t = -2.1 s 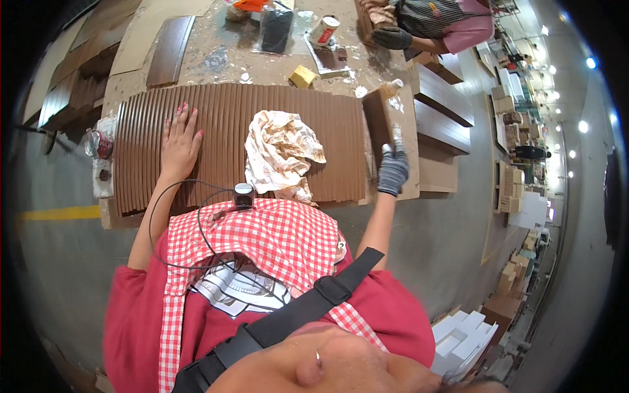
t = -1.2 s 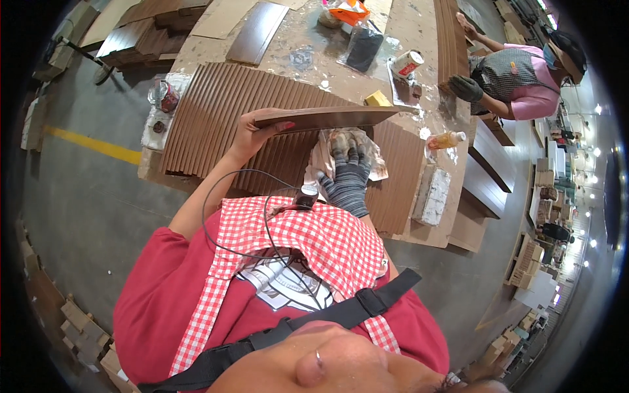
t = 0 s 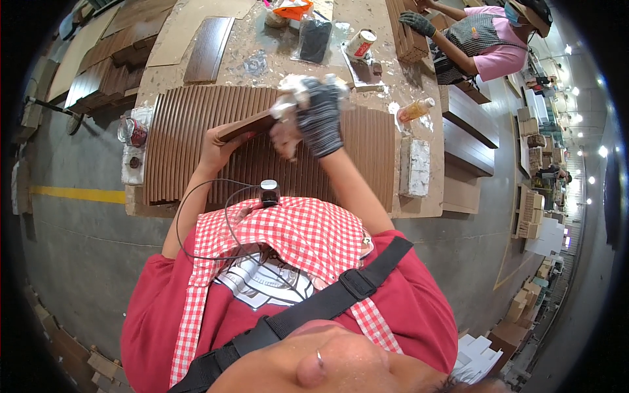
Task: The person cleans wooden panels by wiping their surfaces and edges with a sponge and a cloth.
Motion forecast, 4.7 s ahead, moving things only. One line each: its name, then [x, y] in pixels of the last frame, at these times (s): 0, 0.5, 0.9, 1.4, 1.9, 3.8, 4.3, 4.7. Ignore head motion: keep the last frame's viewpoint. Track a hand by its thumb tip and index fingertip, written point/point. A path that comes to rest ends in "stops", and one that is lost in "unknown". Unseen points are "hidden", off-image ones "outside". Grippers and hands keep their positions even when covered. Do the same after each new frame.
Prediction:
brown wooden panel: [269, 119] [266, 114] [279, 107] [275, 116] [305, 127] [308, 111] [298, 112] [303, 114]
stained white cloth: [298, 108] [347, 99] [258, 134] [360, 118] [360, 129] [362, 141] [362, 146] [363, 136]
left hand: [248, 137]/[250, 125] [223, 118]/[231, 120] [214, 118]/[228, 121] [216, 119]/[229, 119] [247, 142]/[260, 147] [256, 144]/[258, 135] stops
right hand: [298, 98]/[303, 83] [366, 77]/[367, 74] [252, 154]/[240, 130] [371, 106]/[376, 98] [375, 107]/[374, 97] [364, 137]/[372, 120] [349, 152]/[363, 127] [352, 135]/[358, 123]

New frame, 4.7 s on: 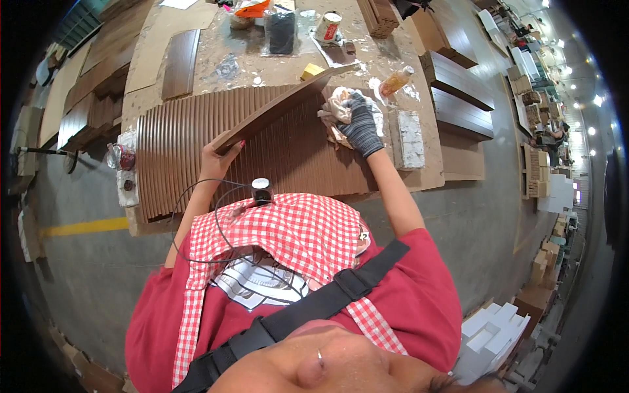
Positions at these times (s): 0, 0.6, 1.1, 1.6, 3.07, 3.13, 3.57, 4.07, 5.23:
brown wooden panel: [277, 106] [277, 111] [263, 116] [274, 112] [269, 115] [271, 115] [275, 104] [287, 99] [268, 117]
stained white cloth: [344, 116] [409, 70] [393, 62] [405, 75] [397, 60] [362, 62] [252, 119] [247, 115] [283, 100]
plastic bottle of amber liquid: [396, 82] [396, 82] [382, 83] [395, 94] [386, 77] stops
left hand: [239, 147]/[237, 136] [235, 150]/[234, 139] [227, 156]/[225, 145] [230, 157]/[227, 145] [239, 152]/[238, 141] [238, 154]/[237, 142] [247, 146]/[243, 129] [245, 145]/[243, 129] [246, 142]/[247, 133]
right hand: [333, 117]/[336, 103] [406, 65]/[413, 62] [392, 66]/[403, 56] [396, 69]/[403, 64] [403, 55]/[401, 49] [384, 53]/[371, 48] [248, 119]/[247, 102] [232, 132]/[232, 108] [279, 89]/[290, 81]

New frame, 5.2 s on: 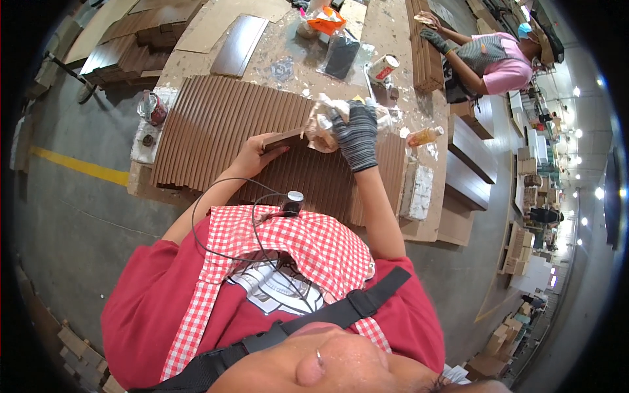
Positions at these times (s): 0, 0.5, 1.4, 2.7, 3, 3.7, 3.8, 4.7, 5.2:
brown wooden panel: [313, 133] [320, 122] [319, 125] [313, 123] [312, 119] [311, 122] [307, 122] [334, 164] [326, 125]
stained white cloth: [332, 123] [342, 111] [331, 110] [371, 111] [406, 145] [370, 168] [368, 168] [427, 179] [318, 126]
left hand: [284, 148]/[287, 140] [287, 145]/[291, 138] [292, 142]/[294, 138] [245, 110]/[262, 112] [238, 112]/[250, 112] [246, 101]/[258, 96] [250, 104]/[260, 97] [267, 132]/[272, 127] [259, 110]/[269, 113]
right hand: [333, 111]/[345, 109] [340, 104]/[349, 100] [342, 95]/[346, 95] [397, 103]/[386, 98] [411, 142]/[408, 134] [392, 159]/[396, 141] [394, 158]/[400, 142] [440, 191]/[432, 179] [283, 132]/[295, 99]

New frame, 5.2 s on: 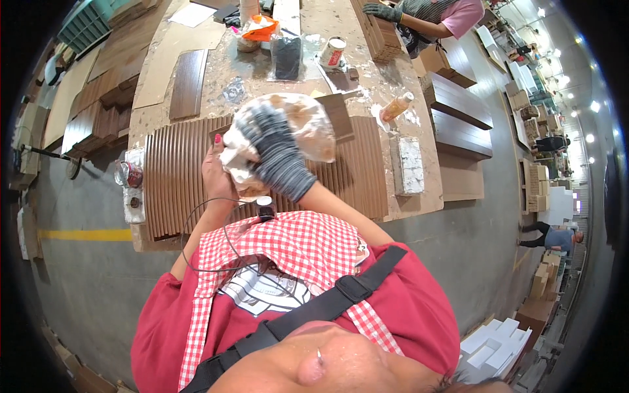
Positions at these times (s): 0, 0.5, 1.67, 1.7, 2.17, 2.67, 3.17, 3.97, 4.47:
brown wooden panel: [285, 133] [272, 136] [183, 75] [184, 75] [180, 77] [212, 78] [179, 80] [181, 80] [188, 81]
stained white cloth: [279, 136] [371, 124] [353, 143] [354, 143] [354, 146] [367, 158] [354, 150] [362, 145] [339, 152]
left hand: [218, 141]/[229, 140] [205, 142]/[219, 135] [157, 96]/[163, 98] [159, 94]/[166, 96] [161, 109]/[164, 107] [172, 96]/[177, 100] [195, 96]/[159, 90] [191, 100]/[159, 97] [197, 123]/[181, 112]
right hand: [248, 153]/[248, 118] [384, 121]/[376, 113] [365, 130]/[366, 120] [367, 132]/[367, 121] [369, 136]/[370, 125] [374, 139]/[376, 128] [370, 139]/[373, 128] [365, 144]/[369, 132] [343, 151]/[347, 134]

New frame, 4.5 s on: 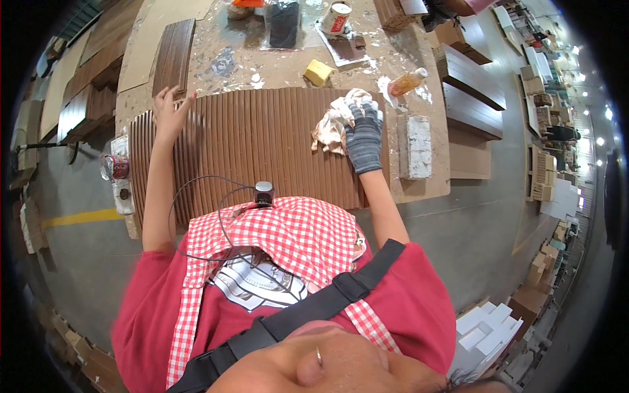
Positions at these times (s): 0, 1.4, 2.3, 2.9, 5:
stained white cloth: [342, 123] [412, 69] [445, 108] [417, 71] [376, 103]
plastic bottle of amber liquid: [406, 83] [396, 82] [450, 83] [402, 88] [401, 82]
right hand: [346, 122]/[351, 104] [409, 67]/[417, 60] [453, 100]/[447, 93] [414, 71]/[425, 65] [378, 93]/[375, 88]

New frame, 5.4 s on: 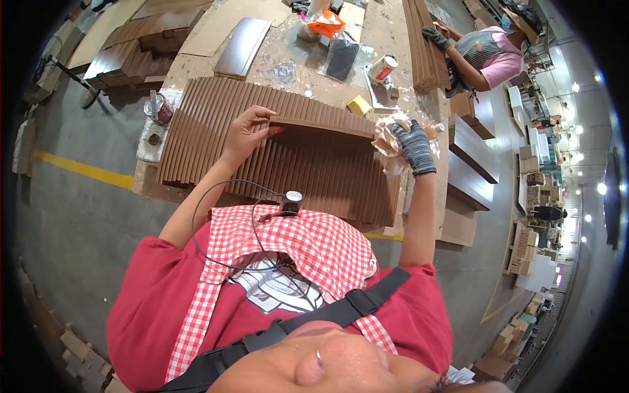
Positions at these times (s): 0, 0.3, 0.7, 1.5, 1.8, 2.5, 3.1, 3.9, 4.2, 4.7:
stained white cloth: [392, 138] [341, 125] [282, 120] [421, 128] [295, 130] [347, 123] [364, 119] [290, 129] [358, 118] [399, 114]
brown wooden panel: [322, 132] [318, 127] [331, 129] [334, 139] [335, 129] [322, 133] [319, 131] [323, 128] [314, 130] [324, 126]
left hand: [275, 127]/[275, 119] [279, 129]/[281, 121] [273, 125]/[277, 117] [286, 145]/[290, 134] [282, 146]/[285, 133] [282, 148]/[287, 137] [276, 148]/[281, 137] [264, 147]/[270, 135] [272, 147]/[277, 134] [278, 143]/[281, 135]
right hand: [392, 126]/[398, 122] [347, 114]/[349, 99] [291, 119]/[296, 106] [424, 125]/[429, 119] [307, 125]/[314, 109] [348, 117]/[358, 111] [365, 114]/[379, 105] [298, 134]/[304, 120] [366, 107]/[378, 108] [408, 104]/[413, 107]

